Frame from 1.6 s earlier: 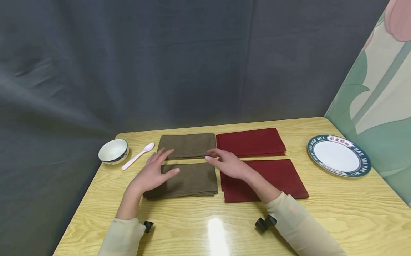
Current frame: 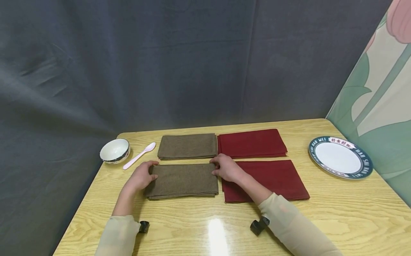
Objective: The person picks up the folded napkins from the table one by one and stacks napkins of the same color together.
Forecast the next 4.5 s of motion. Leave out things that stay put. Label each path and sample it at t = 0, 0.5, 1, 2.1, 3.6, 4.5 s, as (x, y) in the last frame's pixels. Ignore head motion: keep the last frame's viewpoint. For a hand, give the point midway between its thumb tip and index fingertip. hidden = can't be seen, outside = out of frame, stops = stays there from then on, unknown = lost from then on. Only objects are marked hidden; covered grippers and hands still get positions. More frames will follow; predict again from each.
folded olive-brown napkin: (183, 181) (182, 181) (182, 181) (181, 179) (183, 169) (186, 154)
left hand: (162, 170) (161, 169) (161, 169) (159, 164) (160, 153) (163, 140)
right hand: (215, 168) (216, 169) (215, 168) (213, 166) (215, 152) (216, 139)

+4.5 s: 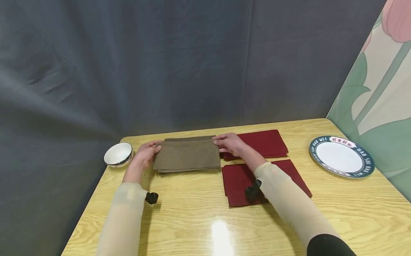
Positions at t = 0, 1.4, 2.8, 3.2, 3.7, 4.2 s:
left hand: (166, 143) (166, 140) (165, 140) (179, 146) (195, 156) (207, 164)
right hand: (217, 141) (217, 138) (235, 140) (241, 144) (253, 150) (264, 155)

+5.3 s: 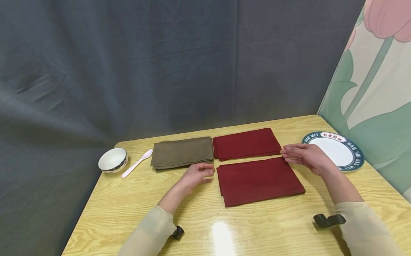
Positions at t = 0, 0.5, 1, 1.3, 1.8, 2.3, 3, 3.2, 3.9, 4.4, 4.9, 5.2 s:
folded dark red napkin: (259, 181) (259, 181) (260, 181) (260, 180) (260, 181) (260, 181) (258, 177) (257, 177) (256, 171) (251, 165) (250, 159) (250, 156)
left hand: (218, 169) (221, 168) (224, 168) (226, 168) (228, 168) (231, 167) (229, 162) (228, 162) (227, 155) (223, 151) (224, 146) (223, 144)
right hand: (289, 149) (293, 156) (288, 159) (285, 160) (284, 160) (283, 159) (284, 157) (284, 155) (283, 150) (279, 144) (278, 141) (277, 137)

